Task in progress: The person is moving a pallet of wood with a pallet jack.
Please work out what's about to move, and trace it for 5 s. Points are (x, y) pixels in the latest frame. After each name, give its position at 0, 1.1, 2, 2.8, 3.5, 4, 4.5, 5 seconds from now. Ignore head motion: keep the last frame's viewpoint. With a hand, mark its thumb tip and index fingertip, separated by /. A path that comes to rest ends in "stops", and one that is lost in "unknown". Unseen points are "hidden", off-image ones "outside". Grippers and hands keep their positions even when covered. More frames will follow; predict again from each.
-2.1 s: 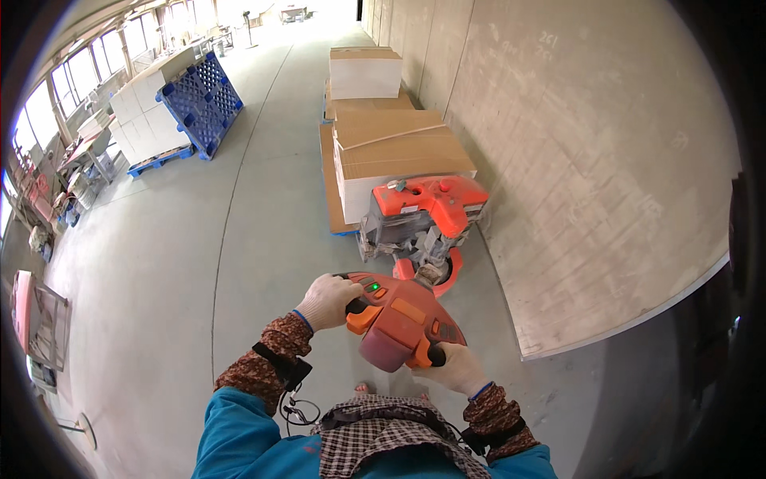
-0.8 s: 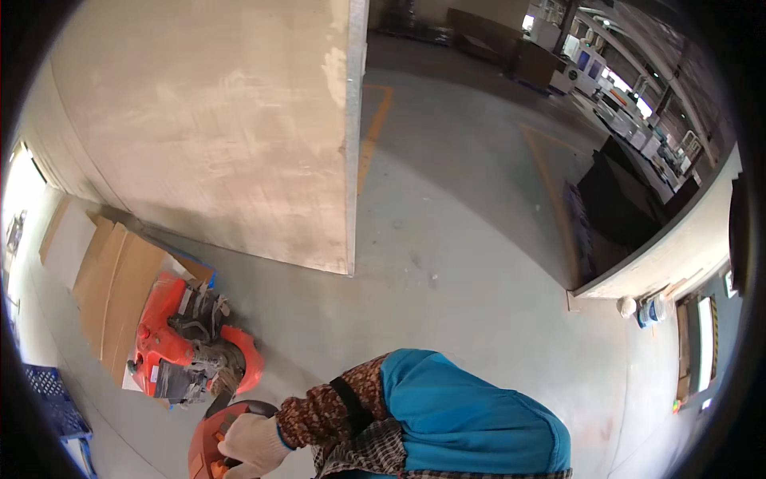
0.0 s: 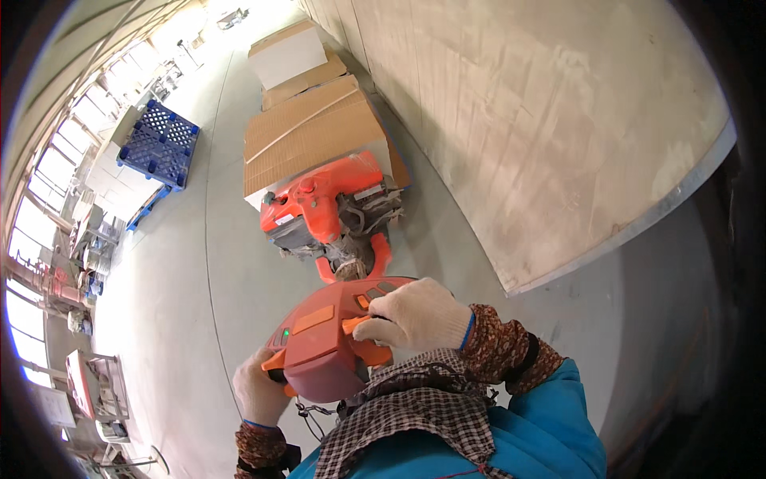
orange electric pallet jack: (335, 228) (330, 233) (350, 209) (370, 184) (373, 188) (377, 192) (371, 193) (385, 181)
blue pallet with a short stack of wood panels: (317, 141) (315, 142) (325, 126) (342, 111) (347, 117) stops
left hand: (299, 365)/(285, 359) (347, 359)/(322, 344) (326, 324)/(317, 300) (322, 282)/(312, 261) (310, 300)/(305, 289) (308, 314)/(303, 302) (313, 309)/(314, 295) (350, 271)/(346, 256)
right hand: (359, 330)/(393, 322) (385, 276)/(407, 274) (408, 266)/(398, 262) (405, 247)/(406, 246) (412, 305)/(416, 265) (418, 322)/(419, 263) (422, 315)/(420, 260) (461, 267)/(443, 232)

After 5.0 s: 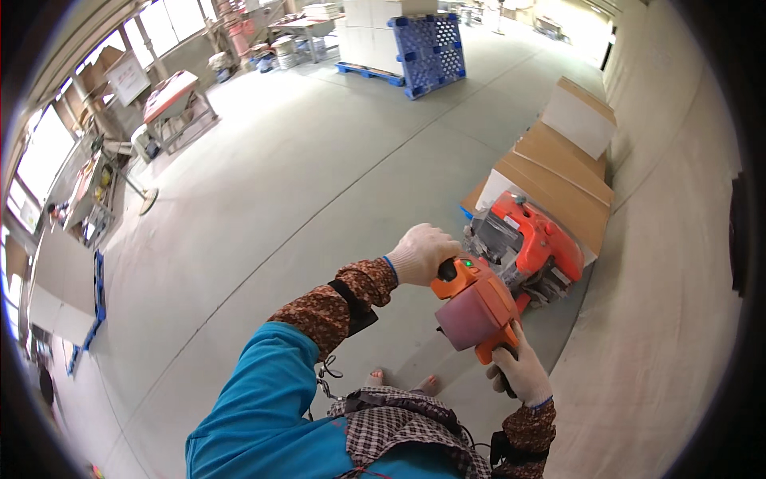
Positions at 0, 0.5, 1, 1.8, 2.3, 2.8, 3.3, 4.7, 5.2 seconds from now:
orange electric pallet jack: (521, 254) (527, 257) (528, 265) (535, 280) (535, 280) hidden hidden hidden hidden
left hand: (441, 269)/(452, 259) (448, 265)/(456, 236) (371, 335)/(374, 323) (332, 362)/(329, 358) (354, 280)/(352, 277) (329, 301)/(326, 304) (330, 279)/(328, 284) (292, 180)/(291, 190) (267, 181)/(266, 191)
right hand: (497, 353)/(511, 323) (529, 347)/(520, 338) (625, 339)/(607, 342) (658, 331)/(654, 334) (484, 312)/(480, 320) (514, 262)/(516, 265) (459, 245)/(463, 253) outside outside

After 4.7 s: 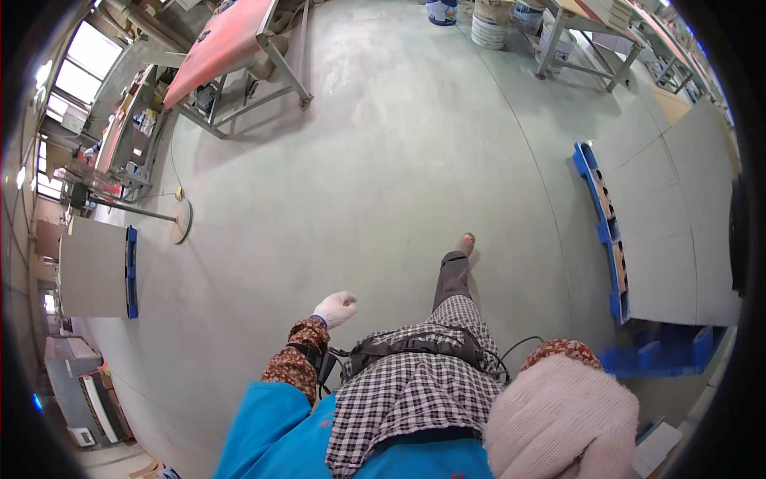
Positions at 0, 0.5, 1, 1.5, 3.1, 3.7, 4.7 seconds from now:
yellow air blow gun: hidden hidden hidden hidden (511, 36) (511, 36) (559, 28)
translucent air hose: hidden hidden outside outside outside (568, 25) outside
left hand: (353, 308)/(350, 301) (329, 274)/(326, 271) (335, 230)/(331, 232) (364, 182)/(358, 184) (369, 33)/(360, 38) outside outside
right hand: outside (677, 206)/(653, 239) (623, 53)/(622, 45) (580, 38)/(573, 33) (530, 72)/(530, 78) (569, 57)/(578, 54) (608, 65)/(608, 66)

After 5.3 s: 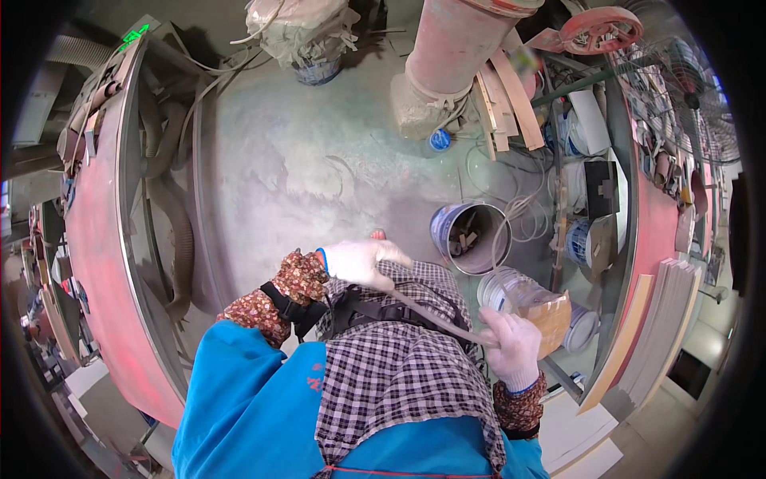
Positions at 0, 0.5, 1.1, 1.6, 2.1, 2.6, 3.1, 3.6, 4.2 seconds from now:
yellow air blow gun: hidden hidden (390, 212) (563, 225) outside (216, 281) (286, 289) (313, 288) (313, 293)
translucent air hose: (461, 329) (461, 320) (525, 248) (543, 288) (435, 345) (466, 274) (450, 342) (455, 351) (434, 371)
left hand: (387, 289)/(408, 263) (391, 299)/(394, 288) (457, 287)/(465, 279) (545, 315)/(571, 323) (446, 312)/(446, 313) (557, 308)/(556, 305) (501, 430)/(501, 421) (504, 383)/(500, 374) (488, 387)/(483, 376)
right hand: (491, 334)/(486, 313) (495, 333)/(493, 319) (482, 318)/(491, 278) (564, 303)/(556, 299) (433, 463)/(423, 461) (243, 294)/(239, 290) (286, 314)/(284, 310) (306, 317)/(306, 316) (304, 321)/(304, 319)

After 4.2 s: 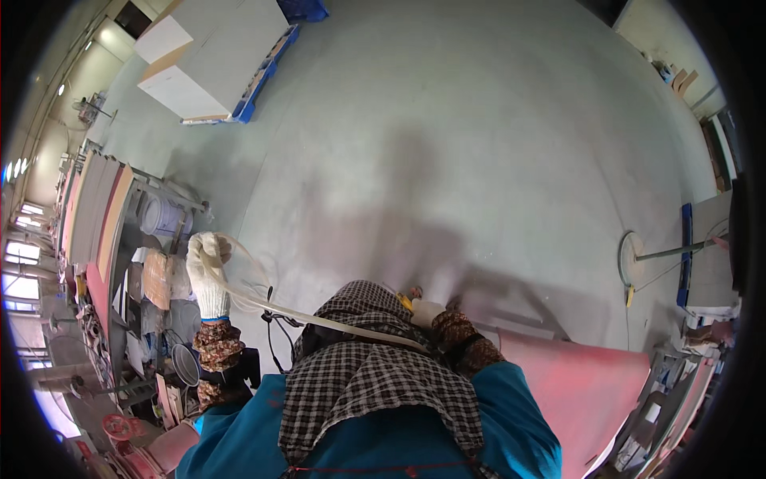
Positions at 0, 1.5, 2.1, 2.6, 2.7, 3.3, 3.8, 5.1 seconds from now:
yellow air blow gun: (406, 302) (443, 199) (430, 112) (400, 237) (401, 217) (403, 151) (352, 66) (228, 157)
translucent air hose: (257, 302) (275, 359) (306, 383) (324, 344) (330, 344) (329, 339) (336, 310) (284, 304)
left hand: (207, 237)/(215, 241) (229, 328)/(236, 329) (273, 365)/(273, 366) (286, 325)/(292, 325) (292, 325)/(297, 326) (282, 314)/(290, 317) (290, 291)/(297, 293) (233, 315)/(239, 319)
right hand: (413, 317)/(415, 311) (435, 202)/(442, 199) (425, 121)/(435, 122) (409, 242)/(411, 234) (407, 221)/(411, 214) (407, 156)/(416, 155) (349, 79)/(358, 81) (231, 168)/(242, 158)

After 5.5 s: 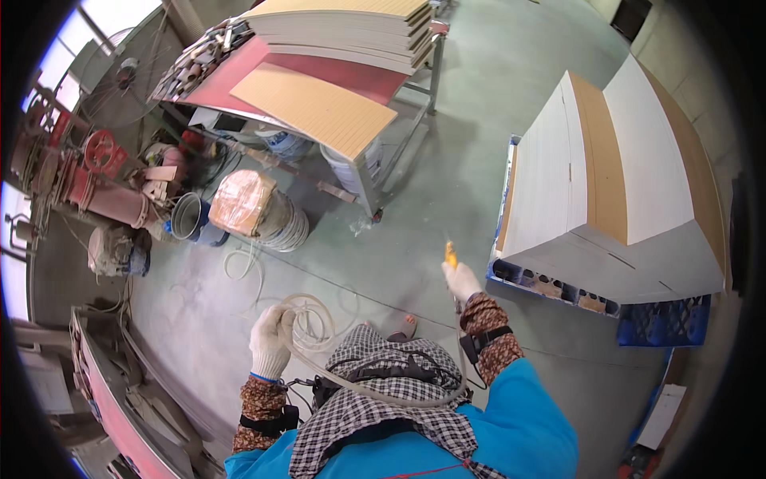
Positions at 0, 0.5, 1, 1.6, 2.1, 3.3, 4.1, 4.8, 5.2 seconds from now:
yellow air blow gun: (451, 256) (464, 281) (468, 294) (481, 257) (500, 239) (487, 189) (458, 288) (424, 246) (398, 215)
translucent air hose: (305, 335) (327, 315) (327, 354) (355, 316) (380, 322) (381, 330) (372, 294) (328, 310) (299, 322)
left hand: (290, 313)/(289, 313) (323, 257)/(319, 257) (327, 284)/(324, 278) (344, 292)/(343, 283) (369, 288)/(367, 284) (359, 329)/(350, 330) (378, 293)/(372, 289) (308, 335)/(304, 334) (231, 327)/(239, 323)
right hand: (441, 268)/(449, 278) (455, 286)/(466, 299) (462, 292)/(467, 309) (473, 254)/(478, 271) (495, 232)/(497, 248) (477, 185)/(485, 201) (467, 293)/(471, 286) (495, 241)/(496, 237) (412, 228)/(411, 230)

